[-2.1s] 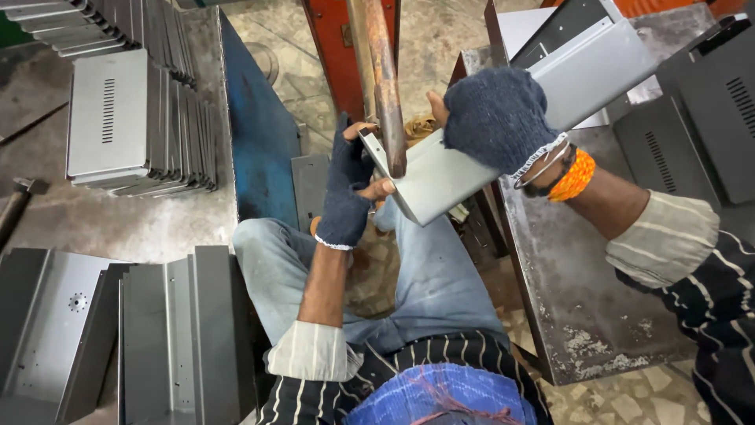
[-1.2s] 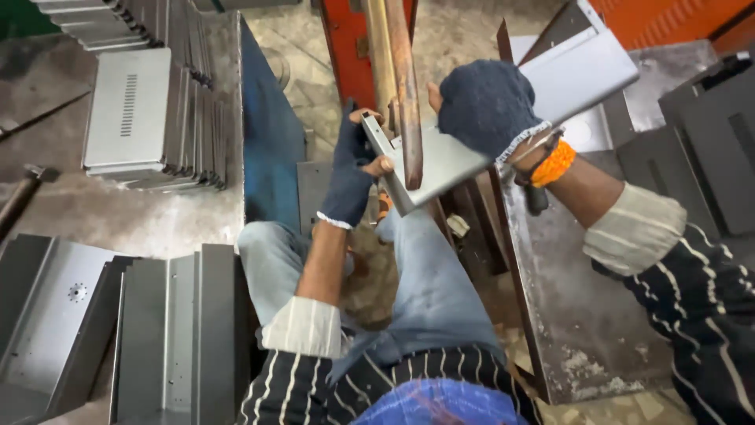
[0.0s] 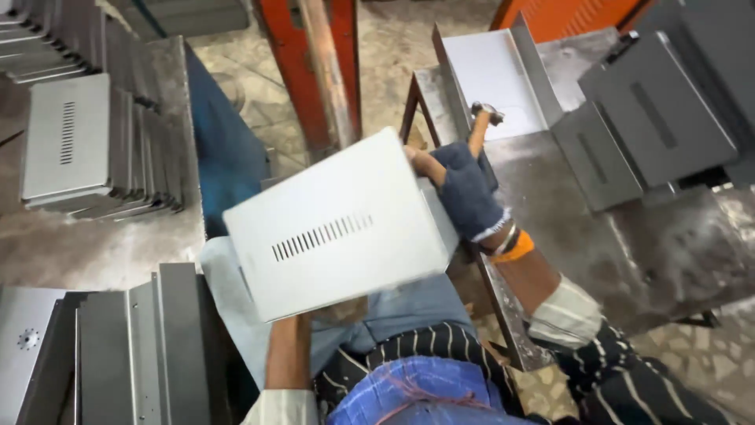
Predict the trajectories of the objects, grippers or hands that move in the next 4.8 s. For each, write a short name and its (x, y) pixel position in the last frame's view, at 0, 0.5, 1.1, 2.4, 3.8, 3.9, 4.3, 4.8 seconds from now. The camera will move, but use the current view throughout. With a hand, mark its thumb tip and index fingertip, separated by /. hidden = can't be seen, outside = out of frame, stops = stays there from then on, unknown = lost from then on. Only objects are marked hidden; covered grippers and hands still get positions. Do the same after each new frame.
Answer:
grey sheet-metal enclosure with vented ends: (342, 227) (342, 233) (350, 224) (410, 184) (261, 190) (252, 175) (237, 129) (237, 131)
ball-peen hammer with wooden handle: (478, 133) (488, 115) (510, 163) (410, 369) (496, 98) (493, 109) stops
left hand: (275, 209)/(300, 189) (293, 212)/(317, 194) (276, 236)/(299, 220) (319, 228)/(336, 211) (333, 141)/(320, 169) (333, 130)/(317, 154) (332, 116)/(314, 129) (331, 116)/(315, 126)
right hand: (410, 168)/(413, 162) (451, 134)/(466, 123) (507, 174)/(499, 166) (420, 352)/(410, 324) (452, 126)/(461, 104) (417, 152)/(413, 120) (369, 176)/(389, 107) (368, 169)/(385, 106)

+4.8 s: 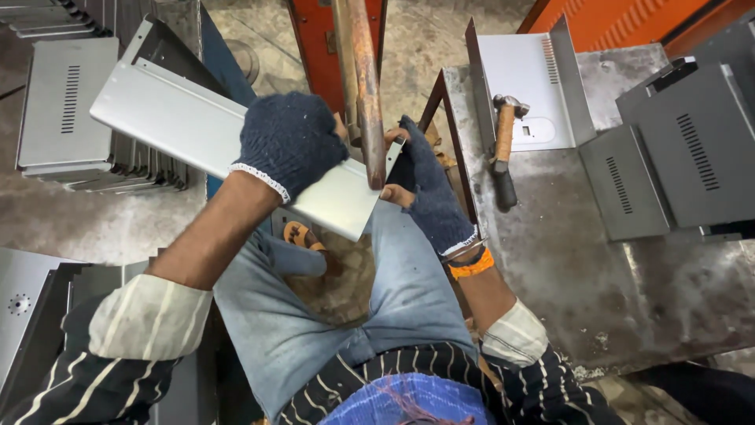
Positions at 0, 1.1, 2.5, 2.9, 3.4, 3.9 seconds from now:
grey sheet-metal enclosure with vented ends: (236, 142) (245, 123) (289, 266) (538, 348) hidden hidden
left hand: (341, 134)/(322, 142) (354, 114)/(337, 110) (376, 217)/(359, 234) (653, 329)/(597, 360) (715, 390)/(705, 368) (579, 247)/(573, 254)
right hand: (376, 194)/(401, 126) (399, 141)/(398, 103) (449, 241)/(437, 176) (618, 196)/(611, 239) (638, 130)/(630, 153) (649, 147)/(650, 142)

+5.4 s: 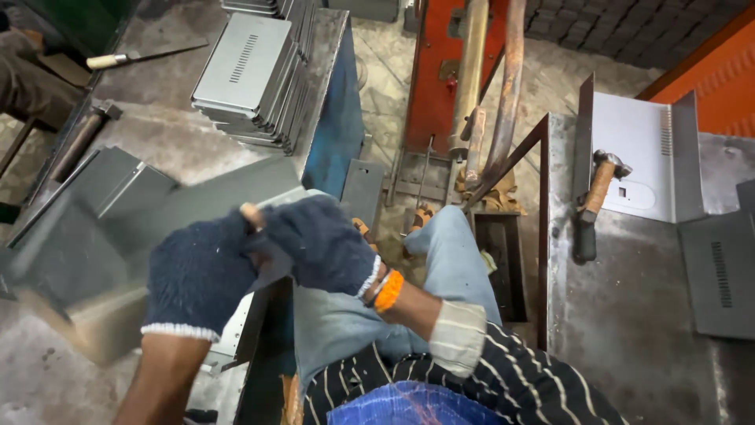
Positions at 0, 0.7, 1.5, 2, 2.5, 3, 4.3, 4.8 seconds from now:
grey sheet-metal enclosure with keyhole slots: (153, 254) (709, 205) (550, 151) (547, 157) (545, 155) (541, 159) (549, 151) (577, 113)
grey vented metal end plate: (243, 59) (243, 59) (243, 59) outside (284, 100) (366, 227) (426, 177) (454, 131)
left hand: (266, 252)/(252, 231) (569, 257)/(560, 256) (287, 89)/(255, 55) (212, 39)/(208, 32) (245, 153)/(262, 124) (351, 214)/(379, 213) (417, 197)/(425, 181) (471, 221)/(429, 140)
right hand: (291, 260)/(258, 218) (569, 260)/(544, 249) (467, 267)/(479, 235) (477, 260)/(487, 241) (467, 257)/(480, 235) (488, 248)/(485, 234) (490, 243)/(493, 226) (513, 170)/(506, 166)

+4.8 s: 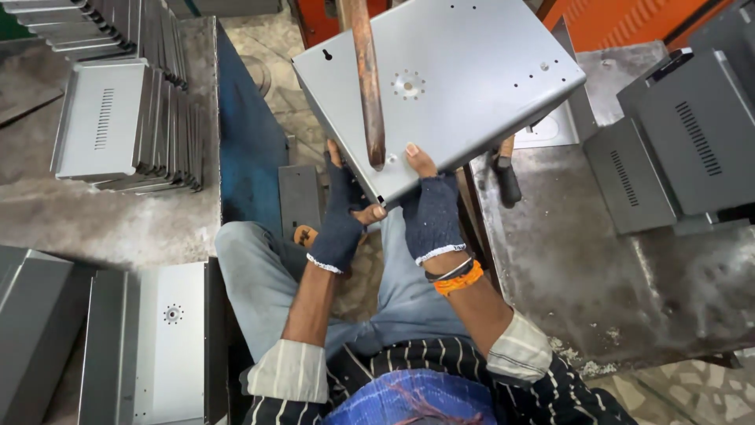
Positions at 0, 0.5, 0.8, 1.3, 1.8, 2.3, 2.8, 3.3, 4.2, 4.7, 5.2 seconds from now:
grey sheet-metal enclosure with keyhole slots: (436, 92) (448, 75) (449, 73) (441, 77) (434, 118) (441, 90) (444, 81) (441, 70) (403, 81) (363, 79) (347, 86)
grey vented metal end plate: (334, 136) (343, 113) (342, 109) (339, 140) (398, 215) (419, 190) (429, 185) (444, 169) (405, 191) (362, 188) (336, 191)
left hand: (388, 213)/(329, 140) (392, 191)/(338, 115) (390, 193)/(339, 113) (390, 202)/(328, 132) (325, 179)/(330, 141) (348, 165)/(362, 153) (349, 172)/(361, 158) (376, 171)/(363, 133) (325, 185)/(322, 159) (278, 190)/(289, 185) (253, 185)/(270, 181)
right hand: (411, 152)/(407, 148) (421, 140)/(411, 135) (420, 141)/(411, 134) (424, 156)/(414, 150) (493, 174)/(475, 163) (514, 143)/(502, 140) (516, 139)/(494, 126) (521, 105)/(493, 98) (489, 124)/(494, 98) (438, 131)/(426, 123) (430, 137)/(415, 129)

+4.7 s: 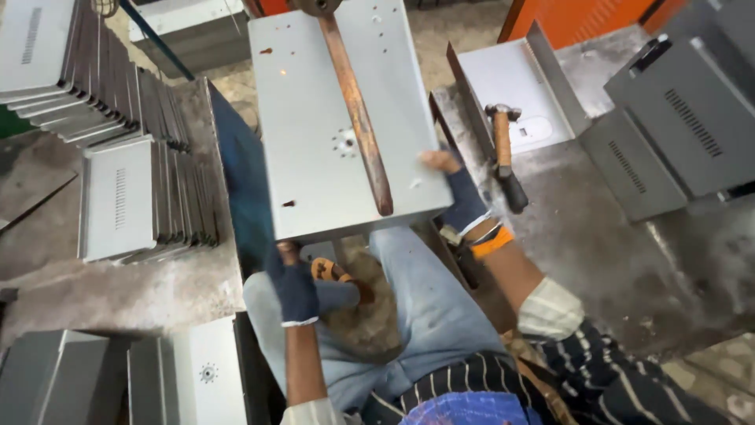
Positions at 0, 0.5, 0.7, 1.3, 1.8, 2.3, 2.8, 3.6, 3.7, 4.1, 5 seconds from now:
grey sheet-metal enclosure with keyhole slots: (348, 124) (335, 132) (354, 126) (435, 200) (469, 148) (472, 150) (473, 154) (459, 149) (463, 158) (392, 270) (268, 201)
grey vented metal end plate: (363, 227) (338, 232) (369, 224) (372, 224) (369, 215) (373, 221) (379, 237) (371, 221) (368, 227) (369, 282) (201, 133)
left hand: (283, 240)/(293, 233) (259, 239)/(275, 232) (287, 231)/(288, 214) (362, 183)/(343, 166) (378, 221)/(353, 173) (382, 225)/(357, 176) (382, 234)/(351, 194) (343, 219)/(346, 179) (320, 215)/(349, 185) (288, 267)/(306, 252) (335, 177)/(316, 191)
right hand: (426, 161)/(414, 154) (421, 166)/(405, 160) (437, 174)/(428, 162) (408, 157)/(409, 137) (393, 151)/(426, 163) (400, 157)/(427, 165) (402, 181)/(426, 178) (398, 168)/(423, 167) (395, 170)/(423, 172) (431, 206)/(444, 231) (387, 244)/(394, 171)

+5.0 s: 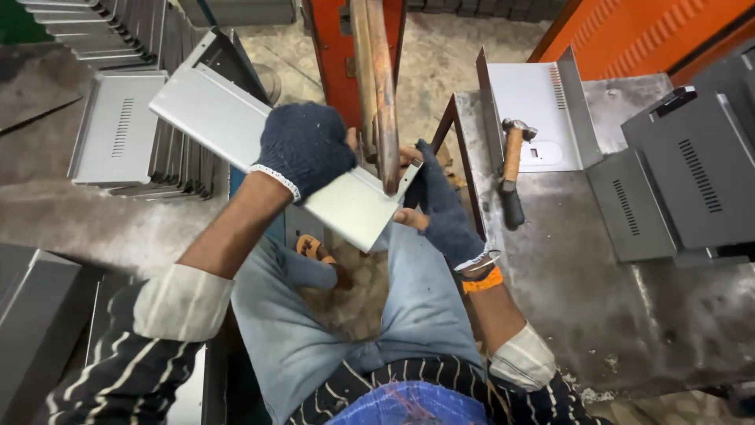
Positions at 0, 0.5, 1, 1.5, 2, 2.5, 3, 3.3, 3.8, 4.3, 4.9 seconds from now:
ball-peen hammer with wooden handle: (513, 151) (513, 151) (513, 151) (513, 151) (513, 151) (513, 151) (513, 151) (512, 144) (514, 283) (502, 316) (530, 156)
grey sheet-metal enclosure with keyhole slots: (283, 148) (267, 145) (268, 143) (268, 154) (280, 131) (286, 143) (295, 183) (298, 222) (311, 236) (321, 237) (340, 252)
grey vented metal end plate: (230, 61) (208, 68) (211, 69) (204, 77) (227, 50) (229, 59) (228, 108) (228, 173) (242, 202) (247, 217) (267, 230)
left hand: (355, 138)/(332, 148) (337, 140)/(324, 145) (339, 144)/(333, 145) (340, 144)/(329, 147) (355, 115)/(341, 117) (360, 137)/(347, 136) (363, 168)/(347, 169) (356, 184)/(338, 203) (360, 193)/(347, 209) (359, 191)/(349, 209) (371, 205)/(362, 225)
right hand: (393, 215)/(414, 145) (387, 201)/(401, 149) (385, 198)/(404, 144) (385, 202)/(407, 147) (415, 149)/(418, 118) (415, 166)/(413, 151) (477, 155)/(481, 143) (498, 166)/(521, 157) (507, 258)/(498, 255) (483, 292)/(469, 291) (521, 162)/(520, 160)

